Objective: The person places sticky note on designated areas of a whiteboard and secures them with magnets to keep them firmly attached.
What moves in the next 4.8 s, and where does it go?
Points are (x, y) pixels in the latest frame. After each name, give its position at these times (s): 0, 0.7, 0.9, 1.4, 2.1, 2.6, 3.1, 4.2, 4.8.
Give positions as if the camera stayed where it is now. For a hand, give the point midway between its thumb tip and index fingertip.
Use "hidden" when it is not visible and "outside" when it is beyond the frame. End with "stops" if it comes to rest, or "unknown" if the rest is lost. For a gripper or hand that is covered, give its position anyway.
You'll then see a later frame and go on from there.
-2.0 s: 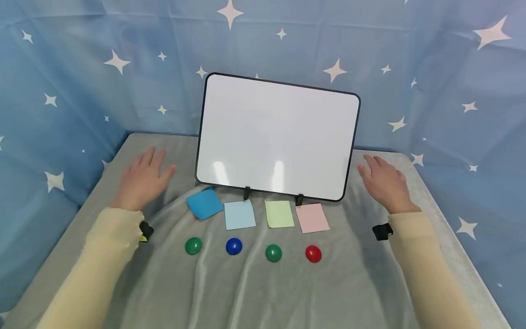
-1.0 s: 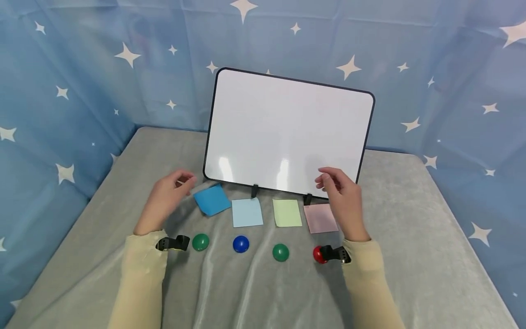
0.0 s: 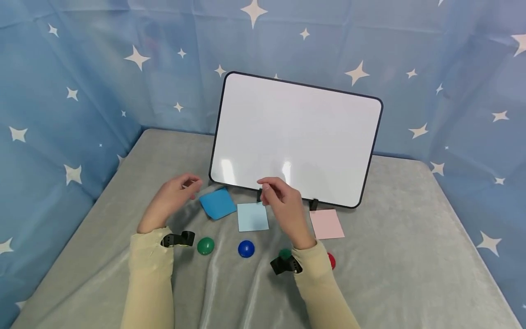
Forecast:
bright blue sticky note: (218, 204) (218, 204) (218, 204) (218, 204) (221, 206) (218, 207) (216, 209) (220, 189) (222, 183)
round green magnet: (205, 246) (205, 246) (205, 246) (205, 246) (208, 246) (210, 253) (210, 258) (217, 252) (219, 244)
left hand: (207, 182) (205, 187) (208, 189) (214, 193) (217, 201) (211, 200) (210, 203) (212, 187) (212, 182)
right hand: (267, 186) (249, 204) (241, 212) (222, 233) (215, 247) (214, 257) (214, 261) (222, 253) (225, 245)

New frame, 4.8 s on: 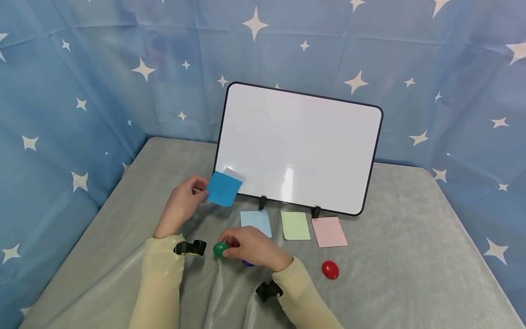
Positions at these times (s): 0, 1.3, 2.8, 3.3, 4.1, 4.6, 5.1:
bright blue sticky note: (224, 189) (235, 177) (233, 142) (238, 144) stops
round green magnet: (221, 249) (235, 228) (277, 168) (275, 161) (265, 146) (257, 138) (248, 132)
left hand: (214, 188) (225, 179) (224, 148) (231, 149) (237, 150) stops
right hand: (226, 251) (243, 228) (286, 169) (285, 162) (275, 147) (267, 139) (258, 133)

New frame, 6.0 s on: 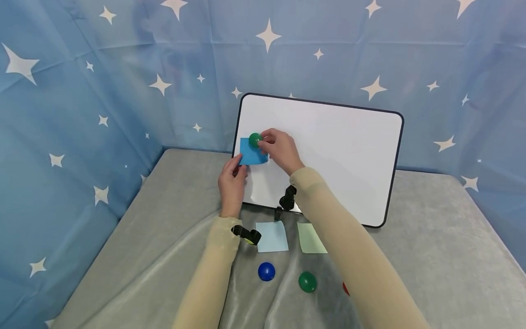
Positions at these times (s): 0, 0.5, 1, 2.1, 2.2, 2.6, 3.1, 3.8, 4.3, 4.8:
left hand: (250, 159) (251, 159) (251, 158) (266, 168) (269, 173) (275, 191) (270, 196) (266, 206) (271, 212) (273, 218)
right hand: (265, 139) (263, 138) (269, 137) (294, 175) (297, 181) (309, 200) (306, 209) (305, 216) (293, 226) (285, 236)

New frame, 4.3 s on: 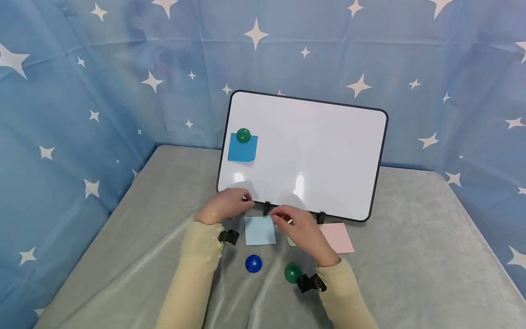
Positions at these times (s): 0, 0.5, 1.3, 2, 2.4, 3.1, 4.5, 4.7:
pale blue sticky note: (260, 230) (260, 230) (260, 230) (260, 230) (260, 230) (260, 230) (267, 222) (268, 218)
left hand: (258, 205) (260, 211) (263, 215) (265, 220) (266, 222) (266, 219) (272, 207) (272, 203)
right hand: (278, 218) (270, 227) (257, 252) (259, 265) stops

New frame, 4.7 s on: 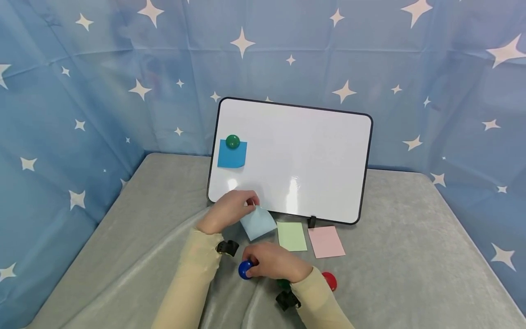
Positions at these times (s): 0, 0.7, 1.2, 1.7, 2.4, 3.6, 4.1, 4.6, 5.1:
pale blue sticky note: (258, 223) (263, 208) (260, 195) (260, 176) (258, 162) (259, 159) stops
round blue magnet: (247, 270) (246, 266) (254, 237) (262, 222) (272, 188) (274, 143) (263, 140) (258, 142) (259, 142)
left hand: (262, 208) (264, 193) (255, 181) (254, 166) (253, 156) stops
right hand: (251, 271) (251, 268) (259, 239) (266, 226) (278, 187) (281, 143) (271, 140) (267, 141) (271, 140)

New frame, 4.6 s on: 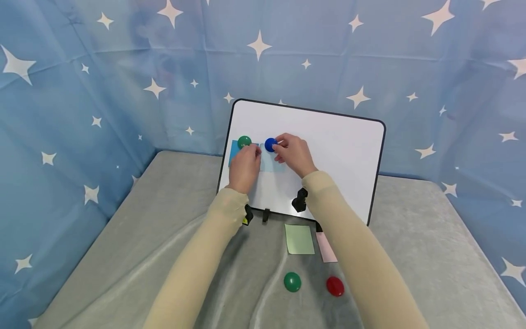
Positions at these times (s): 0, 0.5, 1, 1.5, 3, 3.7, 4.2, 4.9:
left hand: (267, 155) (267, 156) (273, 159) (291, 172) (301, 211) (295, 218) (290, 217) (299, 228)
right hand: (280, 144) (284, 143) (287, 155) (300, 170) (318, 231) (311, 240) (309, 249) (305, 266)

